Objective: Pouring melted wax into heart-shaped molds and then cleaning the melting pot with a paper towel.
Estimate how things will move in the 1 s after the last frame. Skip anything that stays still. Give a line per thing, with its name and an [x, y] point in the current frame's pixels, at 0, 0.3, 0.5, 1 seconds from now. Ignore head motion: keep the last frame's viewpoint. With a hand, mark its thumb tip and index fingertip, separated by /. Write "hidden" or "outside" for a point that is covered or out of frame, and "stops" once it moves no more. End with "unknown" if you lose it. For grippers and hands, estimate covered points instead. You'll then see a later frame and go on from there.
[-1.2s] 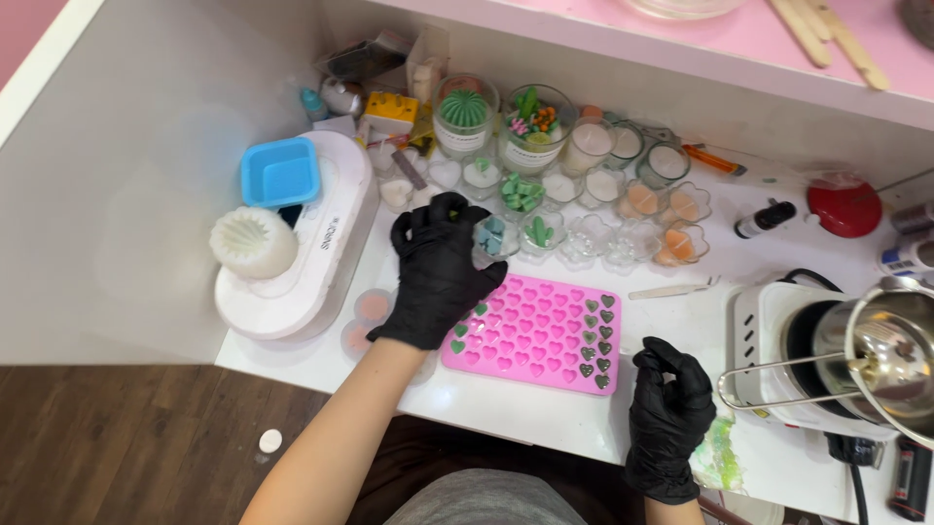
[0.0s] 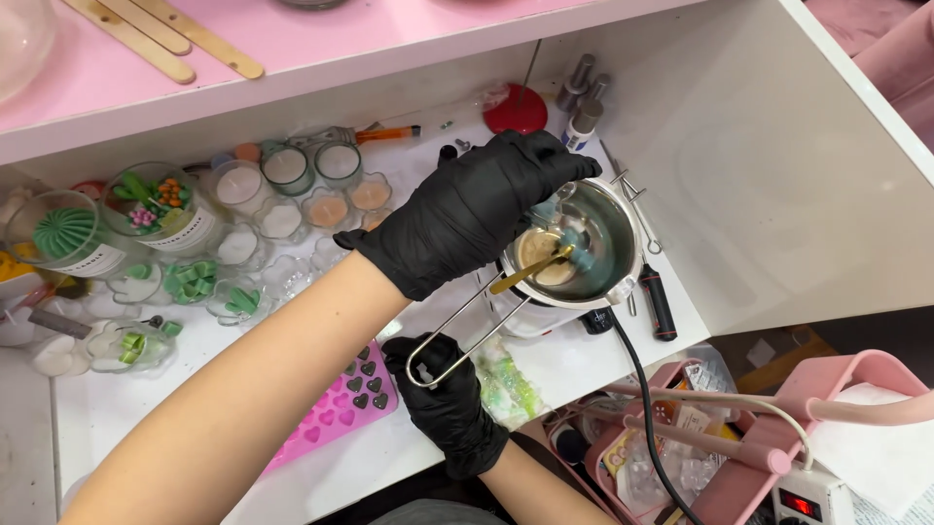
small flower-shaped glass cup with blue wax pieces: [552, 216] [545, 203] [519, 185] [162, 298]
left hand: [528, 207]/[589, 170] [546, 241]/[583, 155] [535, 238]/[543, 142] [224, 326]/[172, 263]
right hand: [394, 363]/[391, 350] [395, 369]/[392, 354] [408, 380]/[404, 363] [564, 369]/[567, 346]

